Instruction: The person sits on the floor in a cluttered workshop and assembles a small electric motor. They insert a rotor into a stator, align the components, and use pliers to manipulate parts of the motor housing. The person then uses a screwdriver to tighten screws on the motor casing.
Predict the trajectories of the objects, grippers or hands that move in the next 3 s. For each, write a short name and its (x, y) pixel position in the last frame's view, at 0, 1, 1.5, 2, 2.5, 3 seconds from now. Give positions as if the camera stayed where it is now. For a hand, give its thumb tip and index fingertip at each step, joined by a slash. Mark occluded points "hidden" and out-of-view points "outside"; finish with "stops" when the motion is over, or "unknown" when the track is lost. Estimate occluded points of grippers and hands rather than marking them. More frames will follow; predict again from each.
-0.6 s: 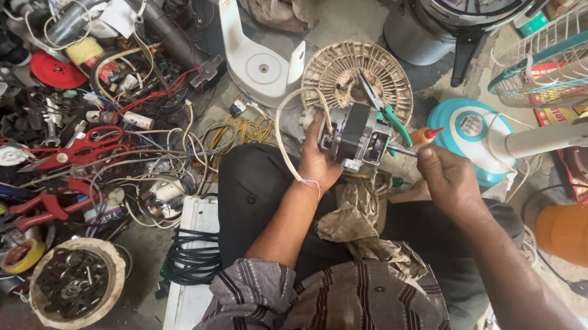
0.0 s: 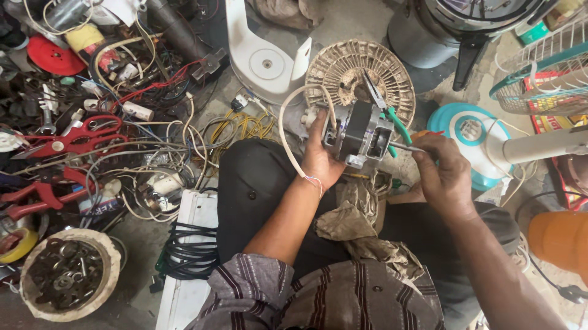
small electric motor with metal shaft and white cord: (358, 133) (364, 136) (361, 135) (362, 134) (362, 138) (374, 111)
left hand: (320, 115)/(340, 112) (326, 119)/(348, 115) (323, 117)/(347, 115) (325, 116)/(349, 116) (321, 119)/(342, 113) (338, 94)/(362, 82)
right hand: (418, 153)/(419, 146) (433, 155)/(421, 164) (427, 158)/(422, 161) (435, 148)/(424, 175) (429, 153)/(421, 169) (440, 132)/(442, 126)

